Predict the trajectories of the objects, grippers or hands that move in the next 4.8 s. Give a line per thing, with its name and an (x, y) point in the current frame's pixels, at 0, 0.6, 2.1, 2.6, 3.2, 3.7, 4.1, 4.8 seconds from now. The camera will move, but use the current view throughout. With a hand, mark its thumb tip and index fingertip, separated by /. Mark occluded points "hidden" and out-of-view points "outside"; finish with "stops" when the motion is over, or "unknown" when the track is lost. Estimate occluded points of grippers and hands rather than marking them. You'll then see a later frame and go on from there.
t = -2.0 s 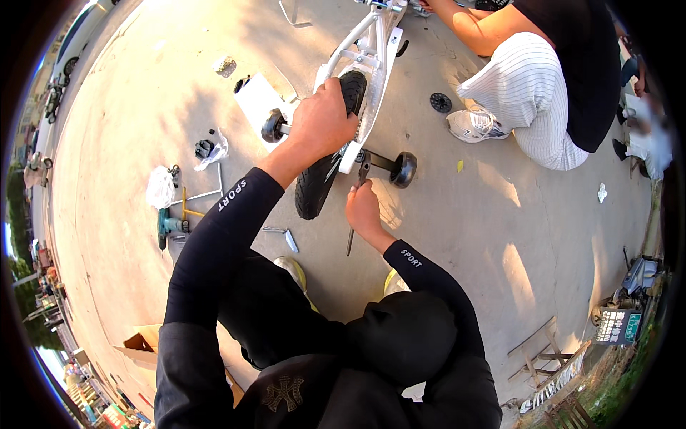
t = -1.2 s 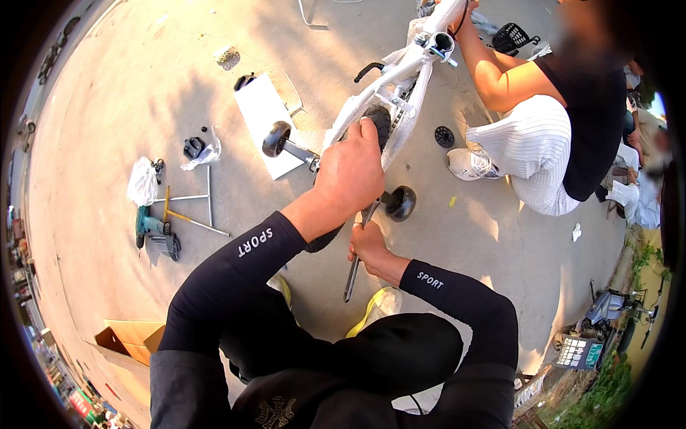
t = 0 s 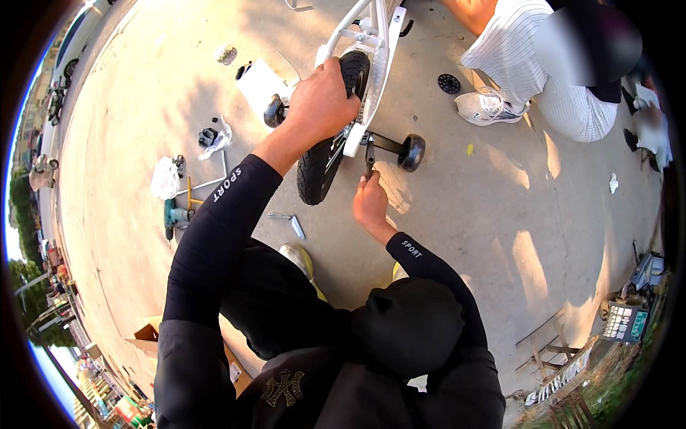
adjustable wrench: (369, 177) (360, 183) (372, 192) (364, 182) (362, 187) stops
white children's bicycle with training wheels: (362, 59) (354, 55) (357, 56) (361, 53) (350, 50) (353, 43) (359, 41) (364, 47)
left hand: (349, 96)/(331, 76) (347, 97)/(328, 79) (345, 101)/(328, 78) (350, 97)/(333, 76) (374, 104)/(353, 74) (358, 101)/(341, 75) (355, 107)/(339, 79) (350, 109)/(335, 76)
right hand: (362, 177)/(368, 177) (354, 177)/(361, 176) (365, 184)/(370, 185) (358, 178)/(364, 177) (368, 178)/(367, 163) (362, 179)/(364, 182) (355, 194)/(357, 207) (355, 193)/(355, 199)

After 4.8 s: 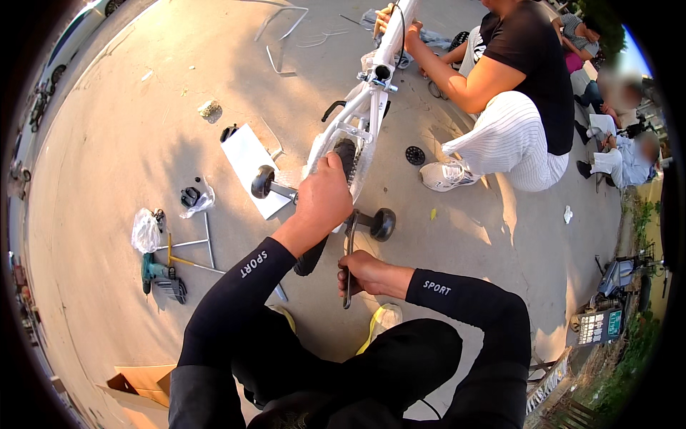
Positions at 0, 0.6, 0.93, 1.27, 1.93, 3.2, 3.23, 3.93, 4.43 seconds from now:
adjustable wrench: (348, 260) (352, 264) (343, 253) (343, 249) (343, 250) (354, 262) (356, 264) (389, 278) (389, 278)
white children's bicycle with training wheels: (354, 134) (358, 135) (355, 140) (353, 141) (351, 140) (358, 134) (357, 134) (352, 127) (334, 139)
left hand: (338, 191)/(327, 160) (333, 182)/(320, 160) (333, 178)/(320, 152) (334, 178)/(320, 154) (338, 187)/(321, 166) (349, 183)/(328, 165) (353, 180)/(329, 164) (234, 189)/(229, 180) (279, 217)/(254, 183)
right hand: (339, 262)/(339, 267) (343, 253)/(345, 257) (335, 246)/(341, 246) (337, 241)/(342, 241) (334, 242)/(339, 242) (343, 252)/(343, 256) (344, 255)/(344, 259) (385, 242)/(392, 224) (314, 216)/(300, 181)

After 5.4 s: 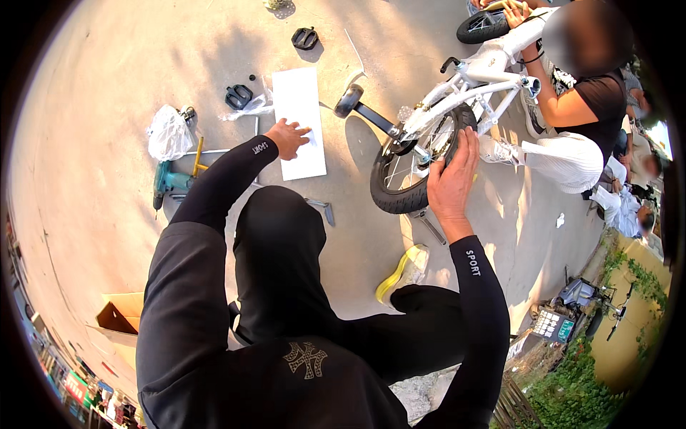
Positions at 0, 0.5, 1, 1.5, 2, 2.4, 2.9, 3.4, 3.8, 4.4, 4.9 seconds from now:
adjustable wrench: (429, 225) (429, 225) (429, 225) (429, 225) (429, 225) (429, 225) (429, 225) (429, 225) (423, 229) (418, 233) (399, 245)
white paper sheet: (299, 122) (287, 165) stops
white children's bicycle with training wheels: (466, 107) (466, 100) (424, 90) (425, 85) (429, 90) (446, 96) (459, 96) (456, 97) (449, 96) (457, 91) (465, 105)
left hand: (291, 157)/(307, 138) (332, 133)/(333, 123) (356, 122)/(363, 114) (355, 113)/(363, 107) (352, 109)/(362, 104) (348, 102)/(371, 101) (349, 111)/(358, 96) (364, 122)/(368, 110) (338, 84)/(346, 67) (359, 109)/(369, 98) (374, 134)/(373, 122)
right hand: (444, 159)/(464, 132) (471, 156)/(482, 134) (422, 193)/(442, 185) (432, 177)/(451, 162) (433, 176)/(452, 160) (432, 176)/(453, 161) (418, 206)/(433, 198) (413, 213)/(428, 205) (418, 223)/(426, 215) (415, 216)/(418, 218) (389, 240)/(391, 245)

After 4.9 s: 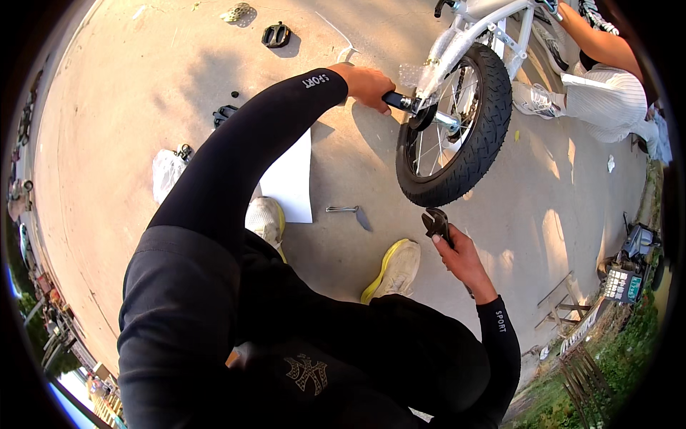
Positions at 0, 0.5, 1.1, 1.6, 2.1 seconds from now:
adjustable wrench: (447, 242) (410, 252) (365, 187) (367, 196) (429, 225)
white children's bicycle with training wheels: (479, 51) (495, 63) (444, 36) (408, 15) (414, 18)
left hand: (386, 114)/(381, 100) (404, 108)/(411, 105) (379, 104)/(385, 83) (310, 98)/(321, 86) (330, 95)/(342, 83)
right hand: (435, 237)/(439, 241) (400, 245)/(409, 258) (344, 178)/(346, 180) (341, 183)/(345, 182) (413, 223)/(414, 223)

